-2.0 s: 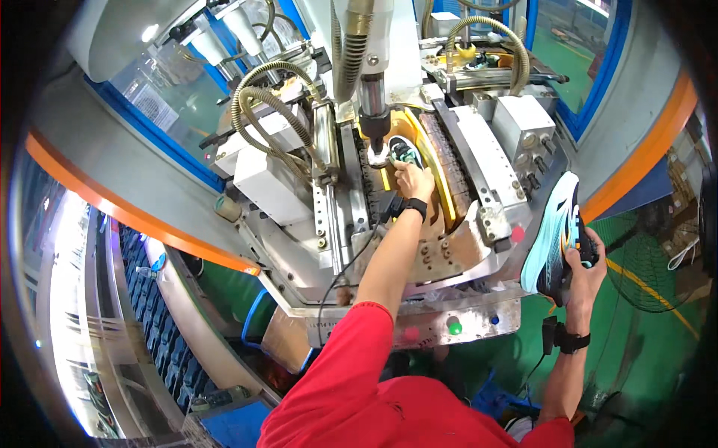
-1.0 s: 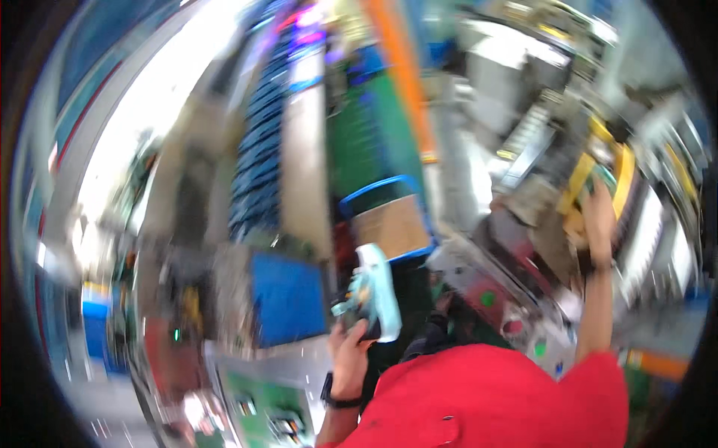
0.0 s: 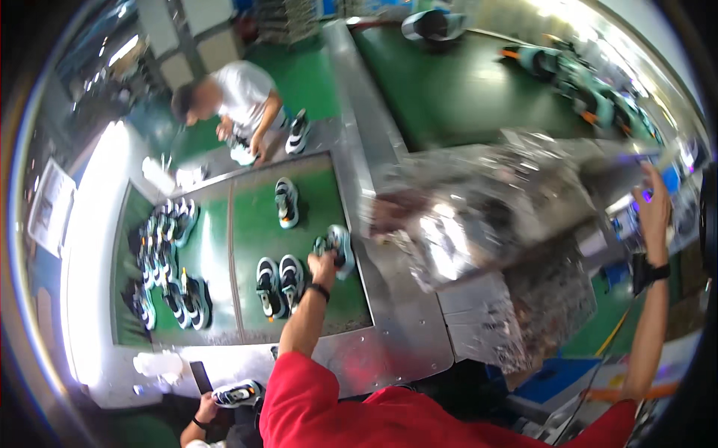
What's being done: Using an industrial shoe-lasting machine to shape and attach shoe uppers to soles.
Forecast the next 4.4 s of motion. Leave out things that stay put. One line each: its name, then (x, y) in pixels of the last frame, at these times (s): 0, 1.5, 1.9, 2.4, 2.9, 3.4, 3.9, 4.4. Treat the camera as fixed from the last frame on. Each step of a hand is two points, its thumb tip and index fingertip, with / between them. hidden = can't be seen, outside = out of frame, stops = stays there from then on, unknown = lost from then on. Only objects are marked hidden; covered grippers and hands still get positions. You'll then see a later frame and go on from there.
black and mint sneaker: (337, 251) hidden hidden hidden hidden hidden (277, 224) (277, 224)
black and mint sneaker: hidden hidden hidden hidden hidden outside (395, 447) (312, 281)
left hand: (336, 251)/(327, 251) outside outside outside unknown
right hand: (642, 195)/(647, 168) outside unknown

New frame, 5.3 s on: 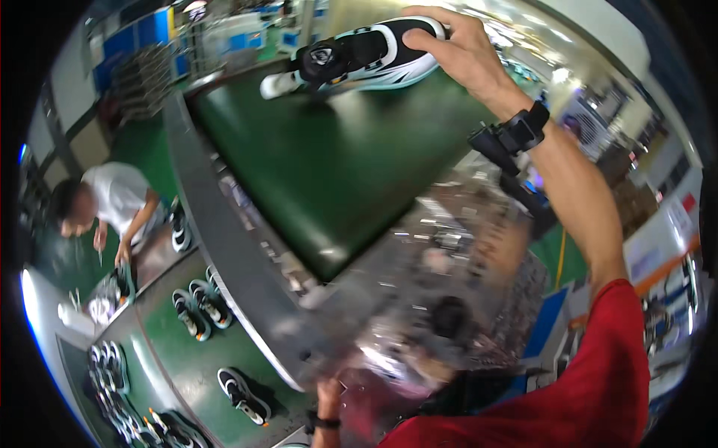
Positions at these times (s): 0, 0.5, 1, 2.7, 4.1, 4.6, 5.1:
black and mint sneaker: hidden hidden hidden (539, 422) (263, 404) (248, 407) (248, 407)
black and mint sneaker: (359, 58) (623, 378) outside (608, 424) hidden hidden hidden
black and mint sneaker: hidden hidden hidden hidden (392, 68) (580, 189) (590, 441)
left hand: (337, 365)/(336, 358) (580, 368)/(588, 370) outside/(595, 436) (536, 437)/(531, 430) (289, 421)/(264, 422) (390, 417)/(388, 404) (592, 446)/(593, 447)
right hand: (409, 41)/(409, 16) (637, 330)/(639, 313) outside (575, 426)/(577, 424) (431, 92)/(418, 66) (613, 232)/(653, 187) unknown

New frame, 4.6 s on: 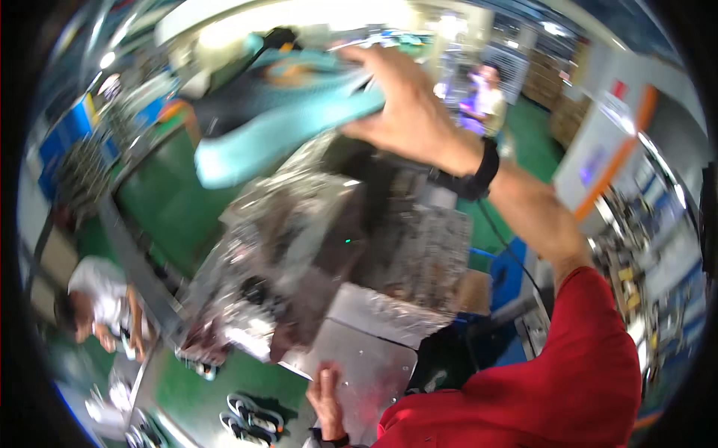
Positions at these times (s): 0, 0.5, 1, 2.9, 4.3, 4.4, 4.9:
black and mint sneaker: (286, 112) (581, 342) (622, 403) (622, 339) hidden hidden hidden
black and mint sneaker: hidden hidden (647, 378) (592, 357) (424, 435) (390, 429) (233, 369)
black and mint sneaker: hidden hidden hidden hidden (351, 164) (351, 164) (255, 164)
left hand: (324, 372)/(327, 364) (579, 347)/(589, 347) (626, 389)/(622, 378) (546, 380)/(543, 367) (418, 435)/(413, 437) (386, 427)/(381, 428) (242, 368)/(234, 373)
right hand: (348, 118)/(347, 56) (604, 359)/(631, 326) (621, 411)/(624, 409) (555, 368)/(558, 363) (650, 281)/(656, 269) (636, 241)/(639, 223) (329, 135)/(278, 107)

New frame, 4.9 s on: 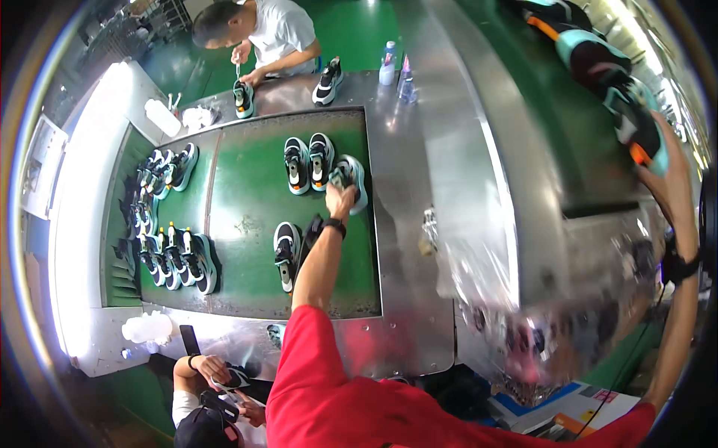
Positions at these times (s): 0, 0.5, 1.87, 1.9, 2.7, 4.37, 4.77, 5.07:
black and mint sneaker: hidden hidden outside outside outside (294, 249) (273, 280) (273, 280)
black and mint sneaker: (349, 183) hidden hidden hidden hidden (332, 171) stops
black and mint sneaker: (637, 125) (693, 188) outside outside outside hidden hidden hidden
left hand: (352, 189)/(337, 184) (418, 309)/(423, 301) outside outside outside (314, 270)/(293, 256) (388, 324)/(385, 309) (533, 433)/(540, 439)

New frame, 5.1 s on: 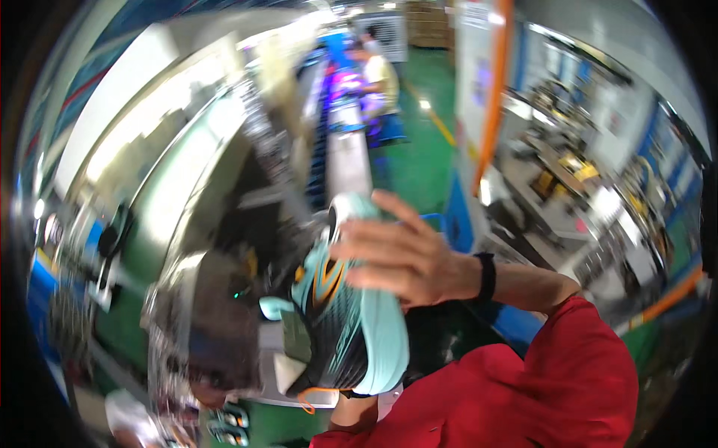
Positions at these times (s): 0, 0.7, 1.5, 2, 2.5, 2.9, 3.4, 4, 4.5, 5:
black and mint sneaker: hidden (655, 246) (607, 222) (601, 209) (529, 283) (530, 322) (404, 446) outside stops
black and mint sneaker: (342, 302) (651, 271) (664, 269) (609, 223) (614, 208) (618, 218) (618, 218) hidden hidden hidden
black and mint sneaker: hidden hidden hidden hidden hidden hidden hidden (92, 313) (102, 319) (230, 350)
left hand: (338, 319)/(369, 289) (620, 285)/(610, 262) (604, 237)/(599, 232) (575, 245)/(565, 236) (506, 320)/(495, 318) (522, 348)/(509, 347) (409, 443)/(405, 445) outside outside (323, 423)/(341, 387)
right hand: (361, 297)/(349, 283) (622, 298)/(626, 284) (665, 286)/(671, 283) (608, 222)/(613, 221) (596, 231)/(598, 226) (535, 296)/(533, 291) (516, 257)/(512, 247) (109, 251)/(102, 226) (97, 287)/(100, 270) (274, 312)/(216, 265)

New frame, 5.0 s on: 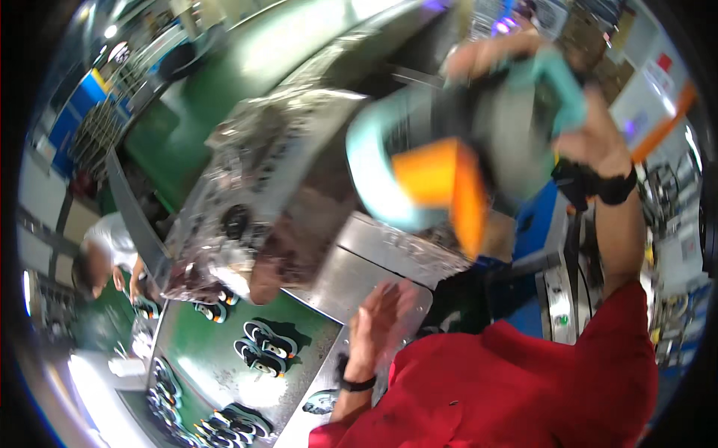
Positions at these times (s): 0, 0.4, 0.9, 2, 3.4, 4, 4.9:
black and mint sneaker: (460, 151) (554, 256) (615, 299) (596, 328) (593, 339) (596, 365) (613, 387)
left hand: (361, 305)/(388, 278) (524, 268)/(523, 247) (454, 237)/(454, 199) (447, 231)/(452, 199) (442, 229)/(446, 197) (442, 219)/(442, 186) (620, 312)/(623, 293)
right hand: (539, 142)/(491, 71) (585, 283)/(583, 231) (619, 325)/(624, 305) (610, 348)/(605, 337) (605, 356)/(601, 349) (606, 381)/(602, 373) (623, 390)/(627, 394)

